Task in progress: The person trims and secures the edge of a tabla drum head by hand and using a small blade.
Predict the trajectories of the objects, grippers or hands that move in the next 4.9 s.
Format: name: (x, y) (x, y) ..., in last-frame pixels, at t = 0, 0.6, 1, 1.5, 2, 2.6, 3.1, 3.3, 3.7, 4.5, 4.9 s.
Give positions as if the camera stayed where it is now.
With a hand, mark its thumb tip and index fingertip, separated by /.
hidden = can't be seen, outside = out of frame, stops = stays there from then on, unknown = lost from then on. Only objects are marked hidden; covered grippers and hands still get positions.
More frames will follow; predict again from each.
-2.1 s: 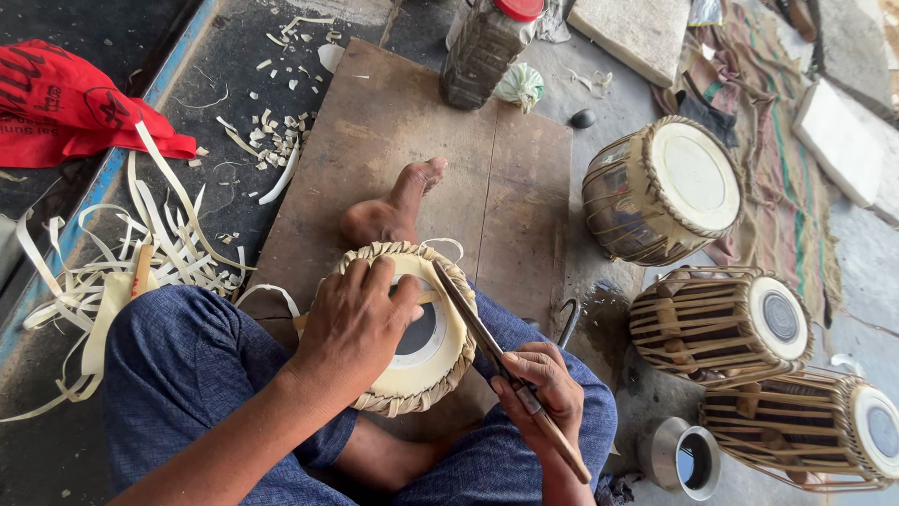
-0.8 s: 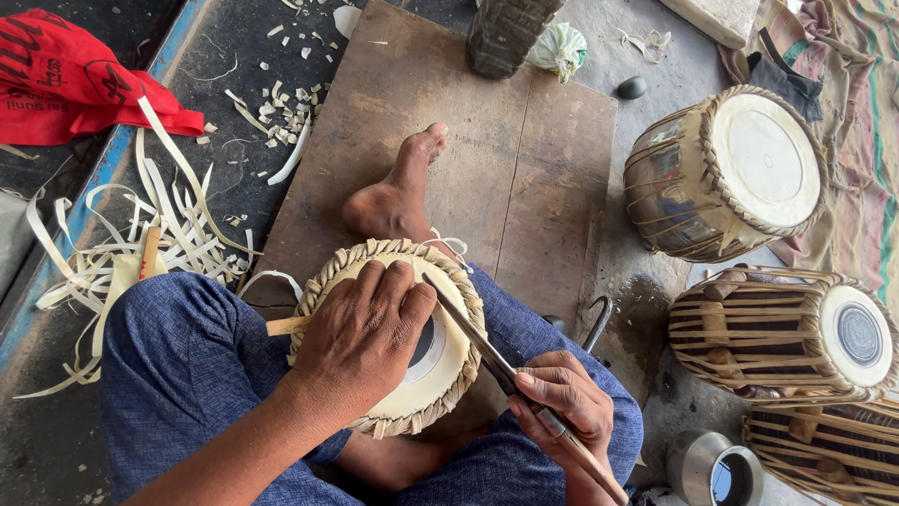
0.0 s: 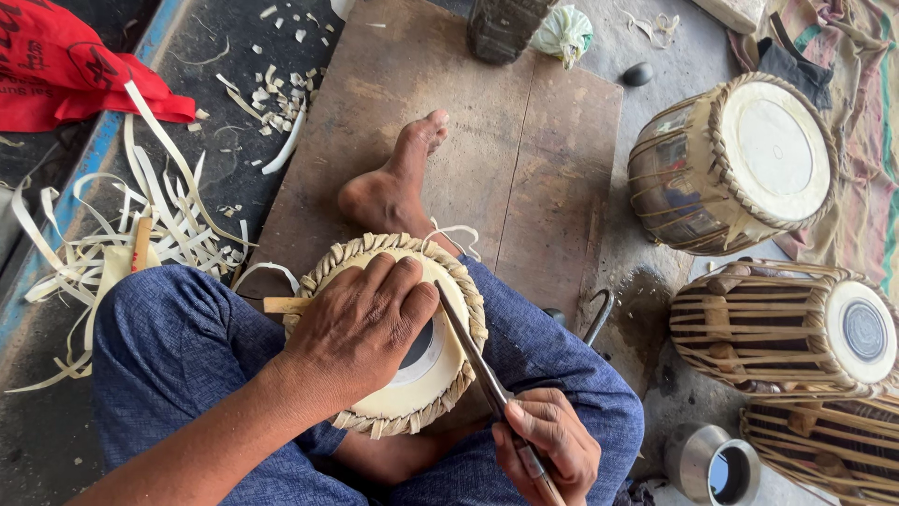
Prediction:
long blade with wooden handle: (499, 398) (485, 412) (470, 419) (457, 434) (515, 381) (535, 371) (516, 367) (509, 360) (504, 377) (485, 389) (475, 404)
flat bamboo stick: (341, 308) (332, 305) (327, 295) (328, 296) (307, 351) (307, 351) (326, 322) (325, 318) (328, 299) (329, 292) (324, 283)
left hand: (419, 314)/(419, 293) (416, 320)/(423, 292) (420, 323)/(427, 297) (417, 324)/(429, 300) (306, 389)/(287, 279) (311, 372)/(285, 347) (403, 309)/(399, 282) (408, 304)/(405, 290) (404, 305)/(407, 284) (412, 315)/(418, 286) (417, 319)/(425, 291)
right hand: (493, 419)/(510, 401) (482, 435)/(502, 422) (471, 450)/(490, 441) (456, 466)/(476, 464) (517, 402)/(531, 375) (522, 384)/(547, 363) (499, 381)/(516, 359) (496, 375)/(509, 354) (496, 397)/(512, 378) (485, 418)/(503, 404) (476, 437)/(493, 425)

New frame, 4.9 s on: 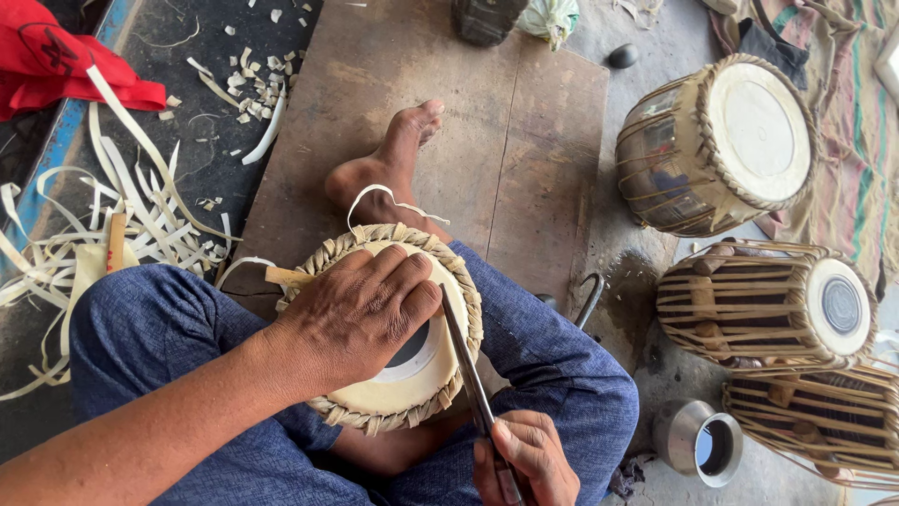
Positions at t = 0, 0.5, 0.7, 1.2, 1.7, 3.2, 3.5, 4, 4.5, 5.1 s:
long blade with wooden handle: (479, 398) (462, 421) (452, 430) (566, 441) (561, 430) (514, 403) (501, 378) (490, 373) (485, 384) (479, 392)
flat bamboo stick: (340, 288) (331, 291) (334, 291) (335, 267) hidden (296, 344) (307, 318) (322, 306) (317, 307) (311, 299)
thin white hide trimming: (388, 194) (388, 194) (388, 194) (399, 184) hidden outside stops
left hand: (421, 316)/(429, 287) (418, 328)/(431, 298) (418, 332)/(438, 305) (403, 286)/(395, 214) (371, 177)/(354, 167) (408, 315)/(419, 283) (412, 316)/(425, 288) (416, 309)/(419, 287) (419, 313)/(424, 281) (418, 313)/(429, 282)
right hand: (480, 431)/(499, 419) (462, 465)/(484, 460) (448, 479)/(470, 477) (571, 482)/(588, 469) (568, 469)/(582, 452) (506, 426)/(530, 406) (489, 394)/(506, 374) (486, 392)/(497, 372) (480, 408)/(496, 391) (476, 419)/(491, 406)

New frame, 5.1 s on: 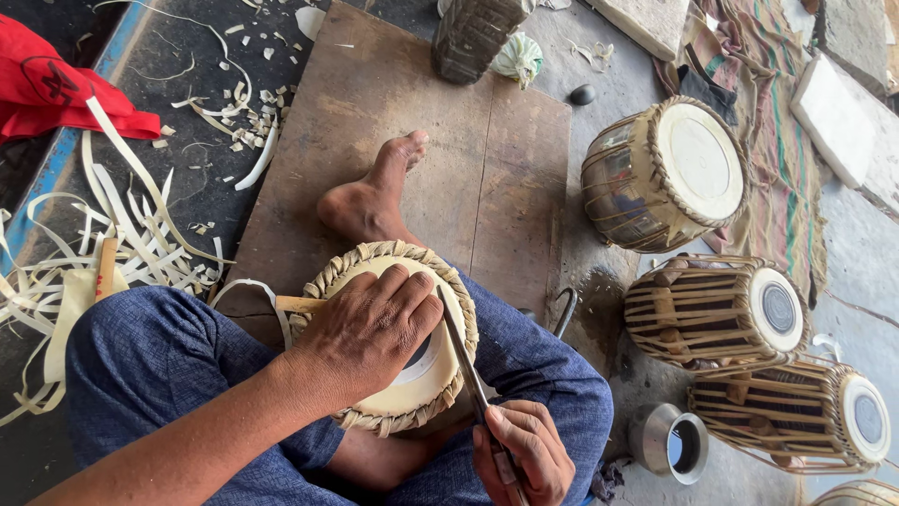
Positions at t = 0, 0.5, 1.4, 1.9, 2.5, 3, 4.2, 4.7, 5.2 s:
long blade with wooden handle: (479, 399) (473, 410) (510, 341) (515, 375) (508, 372) (500, 378) (471, 409) (462, 423) (521, 385)
flat bamboo stick: (347, 311) (350, 304) (337, 344) (341, 335) (356, 317) (358, 312) (357, 296) (360, 296) (382, 312)
left hand: (420, 327)/(429, 298) (421, 329)/(433, 303) (416, 329)/(417, 310) (414, 317)/(416, 299) (419, 316)/(420, 289) (423, 314)/(423, 292) (423, 321)/(434, 293) (424, 324)/(438, 299) (322, 370)/(285, 301)
right hand: (477, 426)/(492, 410) (471, 440)/(486, 425) (508, 352)/(518, 331) (497, 388)/(514, 364) (504, 394)/(517, 368) (502, 403)/(516, 382) (473, 443)/(492, 432) (460, 458)/(479, 447) (524, 397)/(531, 371)

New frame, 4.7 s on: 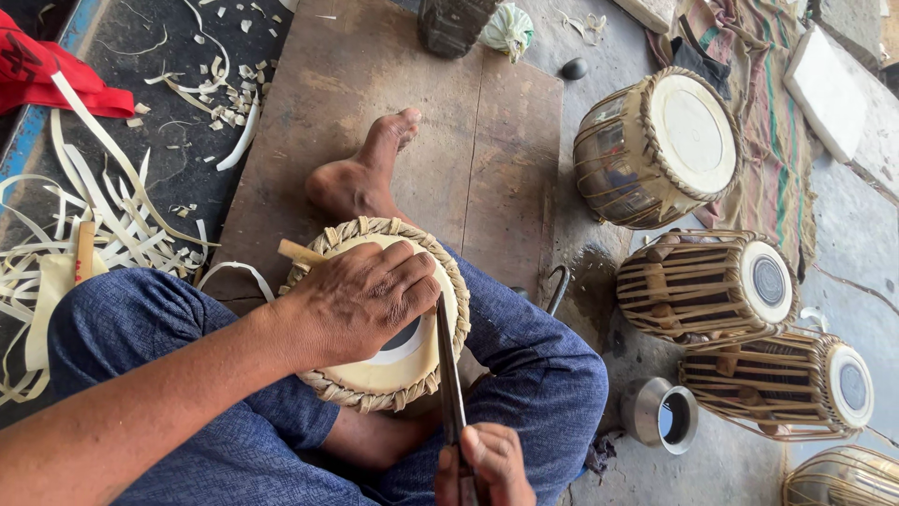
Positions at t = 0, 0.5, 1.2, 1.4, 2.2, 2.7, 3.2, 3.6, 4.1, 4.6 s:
long blade with wooden handle: (454, 405) (512, 366) (510, 371) (491, 376) (475, 381) (464, 392) (452, 407) (450, 410) (499, 305) (518, 327)
flat bamboo stick: (344, 278) (365, 293) (365, 293) (392, 294) (335, 290) (339, 285) (343, 279) (345, 271) (352, 275) (340, 301)
left hand: (413, 307)/(426, 282) (309, 355)/(270, 286) (337, 342)/(307, 313) (400, 314)/(387, 273) (408, 301)/(413, 279) (411, 308)/(423, 281) (414, 310)/(427, 285) (420, 303)/(425, 277) (421, 296)/(420, 265) (389, 231)/(392, 231)
right hand: (452, 439)/(470, 428) (515, 378)/(521, 352) (492, 383)/(513, 363) (475, 391)/(496, 368) (472, 406)/(490, 394) (464, 422)/(481, 409) (446, 442)/(468, 436) (445, 440)/(463, 433) (507, 316)/(510, 297) (526, 329)/(530, 315)

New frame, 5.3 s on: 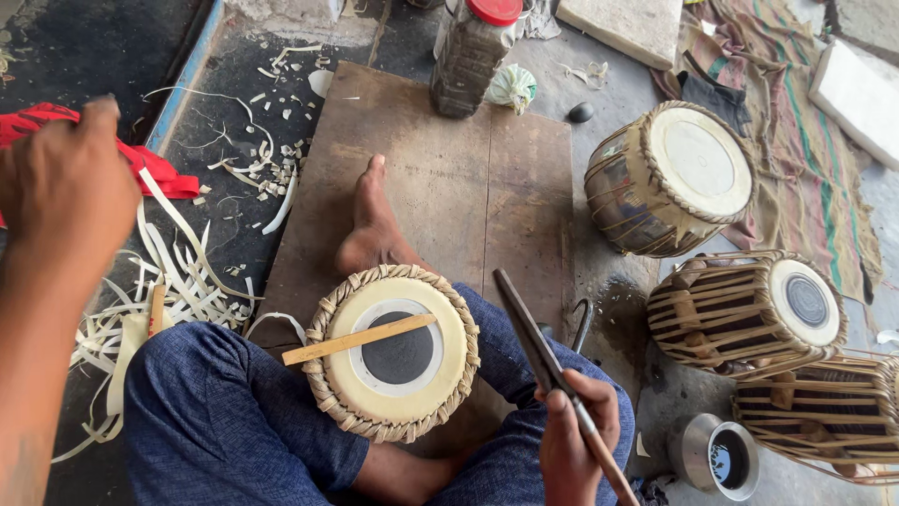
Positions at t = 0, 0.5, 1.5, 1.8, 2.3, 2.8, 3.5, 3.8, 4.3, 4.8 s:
long blade with wooden handle: (559, 387) (510, 390) (492, 387) (487, 395) (482, 405) (475, 412) (461, 434) (525, 405) (498, 318) (509, 405)
flat bamboo stick: (360, 339) (351, 341) (336, 334) (340, 334) (345, 326) (349, 320) (349, 314) (356, 328) (356, 328) (376, 331)
left hand: (104, 151)/(107, 123) (400, 338)/(391, 304) (409, 329)/(408, 312) (411, 330)/(410, 314) (414, 335)/(419, 310) (419, 335)/(423, 314) (419, 340)/(422, 316) (331, 358)/(291, 314) (361, 442)/(295, 370) (401, 346)/(380, 305)
right hand: (555, 395)/(567, 377) (494, 409)/(510, 378) (493, 410)/(504, 389) (493, 426)/(507, 409) (491, 436)/(504, 422) (482, 445)/(498, 435) (465, 478)/(485, 467) (531, 417)/(535, 392) (507, 328)/(510, 306) (490, 414)/(509, 386)

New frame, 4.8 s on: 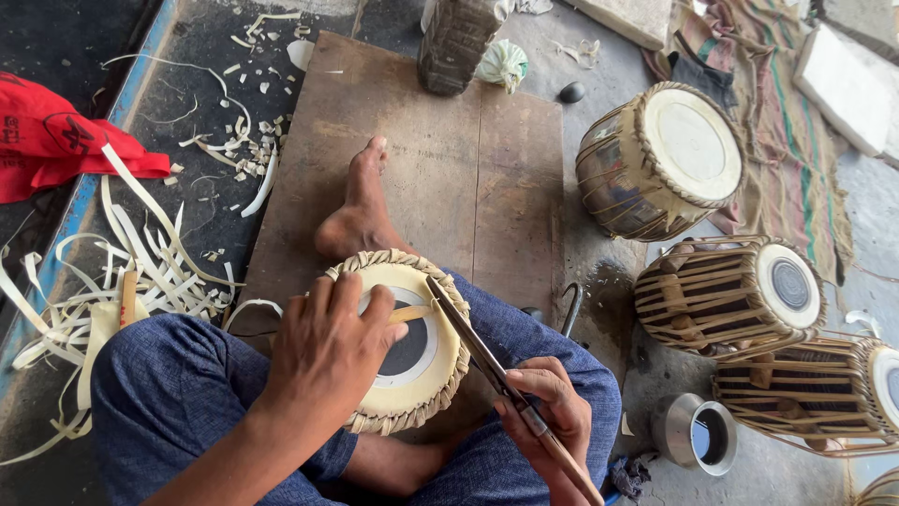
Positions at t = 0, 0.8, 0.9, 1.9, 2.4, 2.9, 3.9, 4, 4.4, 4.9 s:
long blade with wooden handle: (511, 394) (492, 397) (491, 395) (473, 413) (461, 422) (495, 333) (509, 351) (507, 348) (501, 359) (493, 364)
flat bamboo stick: (379, 319) (350, 313) (351, 314) (360, 302) (357, 294) (367, 294) (341, 323) (337, 325) (334, 319) (336, 311)
left hand: (403, 335)/(383, 292) (411, 317)/(412, 298) (411, 317)/(409, 299) (418, 320)/(428, 294) (426, 321)/(427, 298) (347, 401)/(302, 329) (401, 304)/(386, 288) (405, 303)/(390, 284) (399, 304)/(397, 287) (403, 304)/(403, 289)
right hand: (492, 403)/(512, 375) (491, 422)/(505, 402) (488, 420)/(504, 398) (477, 450)/(493, 436) (462, 461)/(482, 451) (500, 344)/(504, 325) (496, 368)/(508, 343) (492, 366)/(504, 341) (498, 376)/(509, 354) (496, 391)/(506, 368)

